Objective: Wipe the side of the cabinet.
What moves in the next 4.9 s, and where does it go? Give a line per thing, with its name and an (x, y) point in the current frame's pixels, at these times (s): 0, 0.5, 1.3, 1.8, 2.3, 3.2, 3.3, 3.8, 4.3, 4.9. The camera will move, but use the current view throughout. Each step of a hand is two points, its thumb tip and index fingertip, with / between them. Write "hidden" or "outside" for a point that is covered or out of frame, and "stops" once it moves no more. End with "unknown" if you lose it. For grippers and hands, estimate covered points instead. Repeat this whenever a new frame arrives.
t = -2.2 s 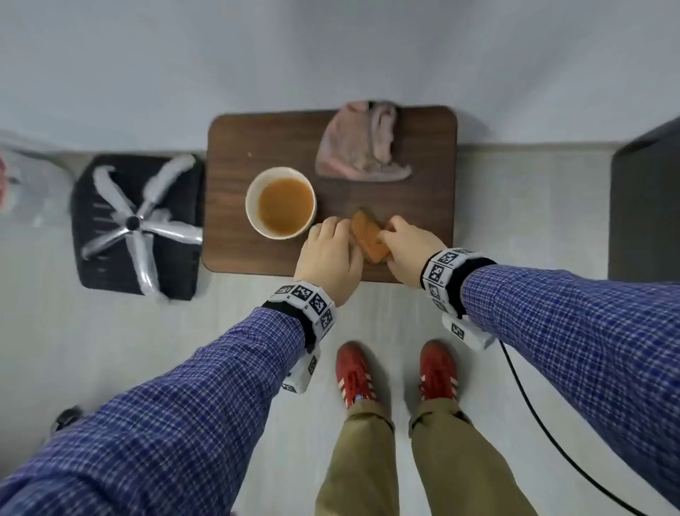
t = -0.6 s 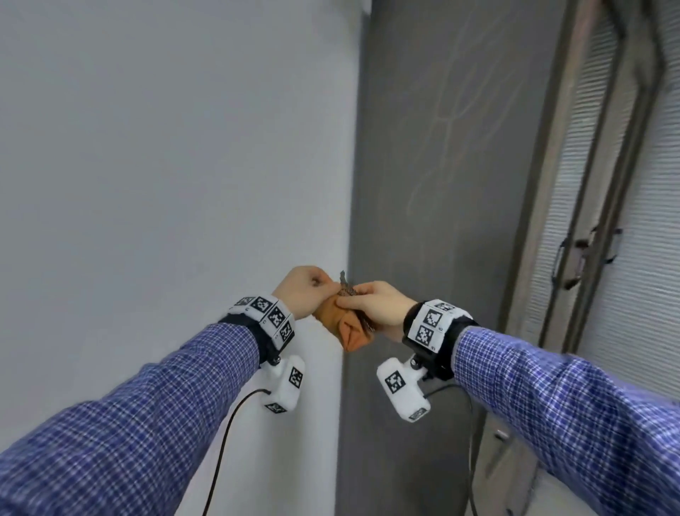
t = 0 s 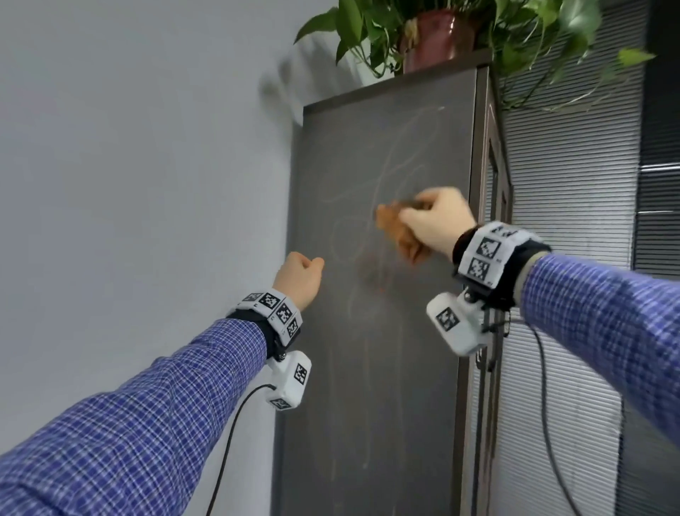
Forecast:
orange rag: (401, 230) (374, 287) (328, 275) (312, 246) (387, 115) (373, 145) (370, 116) (301, 174) (302, 244) (319, 265)
left hand: (317, 262)/(312, 277) (300, 249)/(284, 263) (293, 232)/(288, 253) (287, 217)/(296, 237) (297, 196)/(304, 219) (284, 204)/(290, 206) (287, 201)/(292, 207) (277, 195)/(294, 222) (280, 253)/(305, 266) (275, 295)/(298, 313)
right hand: (403, 215)/(403, 224) (391, 308)/(381, 297) (339, 298)/(329, 285) (327, 264)/(320, 258) (363, 166)/(387, 121) (356, 193)/(373, 150) (348, 159)/(368, 122) (303, 205)/(314, 178) (301, 292)/(309, 255) (319, 313)/(330, 274)

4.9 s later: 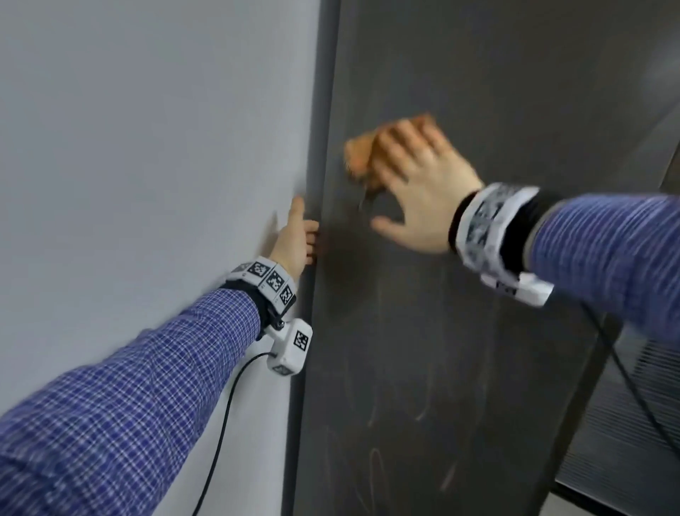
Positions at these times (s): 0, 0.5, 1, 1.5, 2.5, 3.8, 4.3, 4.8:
orange rag: (377, 149) (381, 356) (443, 330) (472, 208) (324, 377) (396, 426) outside outside
left hand: (300, 198)/(328, 227) (308, 232)/(317, 255) (341, 250)/(323, 269) (326, 283)/(304, 303) (289, 344)/(318, 375) (308, 356)/(304, 366) (300, 414)/(299, 421) (290, 443)/(295, 447)
right hand: (377, 227)/(389, 167) (417, 435)/(396, 361) (475, 424)/(457, 334) (467, 289)/(474, 219) (344, 436)/(333, 377) (434, 493)/(413, 428) outside outside

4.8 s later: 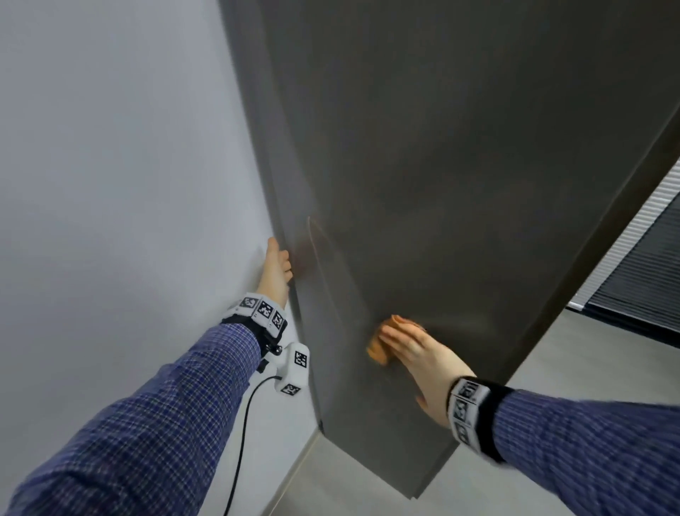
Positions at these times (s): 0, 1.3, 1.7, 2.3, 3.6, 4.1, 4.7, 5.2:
orange rag: (382, 342) (319, 359) (331, 382) (347, 347) (409, 344) (387, 398) (374, 439) (359, 405)
left hand: (272, 240)/(286, 252) (281, 320)/(305, 316) (288, 331)/(305, 325) (295, 335)/(305, 326) (299, 336)/(302, 329) (298, 342)/(303, 336) (298, 361)/(310, 354) (301, 361)/(309, 354)
right hand: (409, 385)/(382, 332) (330, 389)/(321, 356) (341, 412)/(330, 380) (356, 392)/(354, 351) (405, 382)/(413, 341) (406, 439)/(398, 399) (389, 461)/(370, 434) (380, 439)/(367, 403)

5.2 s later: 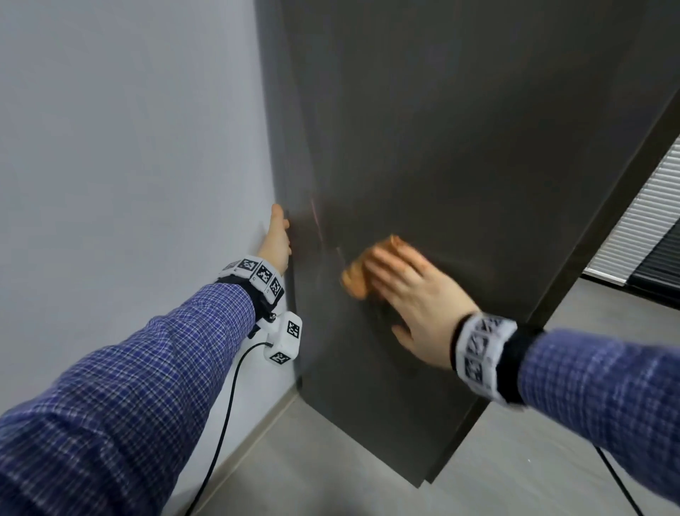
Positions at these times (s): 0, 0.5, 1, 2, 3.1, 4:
orange rag: (363, 270) (346, 261) (295, 290) (370, 392) (419, 397) (289, 188)
left hand: (274, 204)/(289, 219) (274, 209)/(289, 225) (271, 244)/(303, 270) (285, 290)/(295, 293) (284, 272)/(288, 283) (271, 269)/(294, 276)
right hand: (396, 327)/(377, 267) (385, 310)/(367, 258) (313, 326)/(294, 283) (396, 426)/(371, 385) (446, 437)/(420, 385) (304, 243)/(298, 189)

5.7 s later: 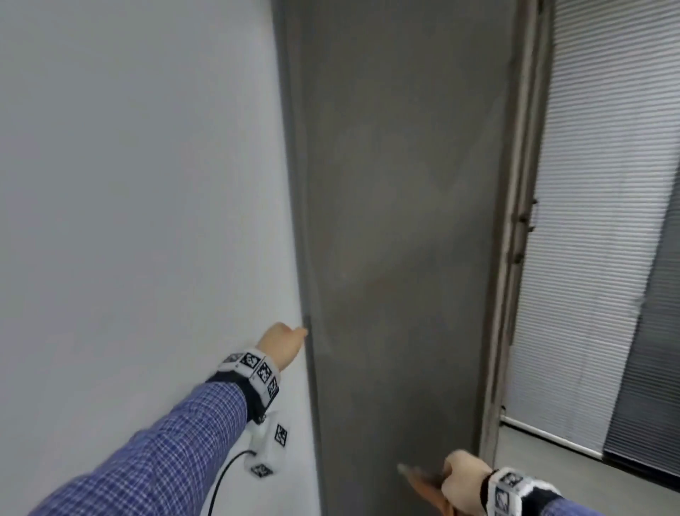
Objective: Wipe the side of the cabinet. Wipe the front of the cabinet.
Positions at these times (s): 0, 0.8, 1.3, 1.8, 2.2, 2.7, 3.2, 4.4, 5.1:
orange rag: (428, 489) (668, 322) (593, 112) outside outside outside (527, 67) (491, 279) (485, 353)
left hand: (306, 331)/(298, 346) (475, 152)/(446, 132) outside outside outside outside outside (499, 164)/(482, 162) (485, 267)/(459, 275)
right hand: (424, 482)/(436, 485) outside (606, 109)/(594, 111) outside outside outside (533, 91)/(517, 76) (504, 281)/(498, 283) (502, 346)/(491, 353)

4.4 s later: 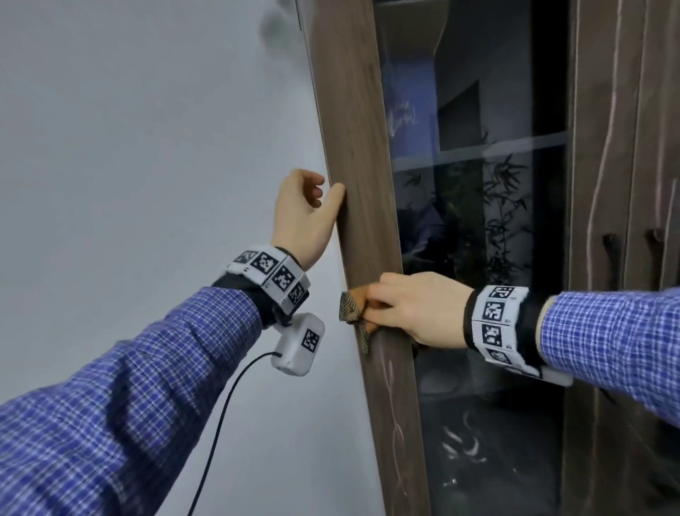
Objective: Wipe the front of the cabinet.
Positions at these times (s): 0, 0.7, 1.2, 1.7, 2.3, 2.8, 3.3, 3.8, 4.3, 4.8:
orange rag: (357, 306) (365, 385) (380, 419) outside outside outside outside outside (576, 515) (589, 504)
left hand: (339, 182)/(324, 182) (363, 292)/(345, 293) (384, 378)/(358, 382) (386, 515)/outside outside outside outside outside (477, 443)/(497, 391) (474, 437)/(501, 387)
right hand: (402, 317)/(375, 314) (404, 394)/(383, 392) (412, 434)/(384, 424) outside outside outside outside outside outside outside/(591, 507)

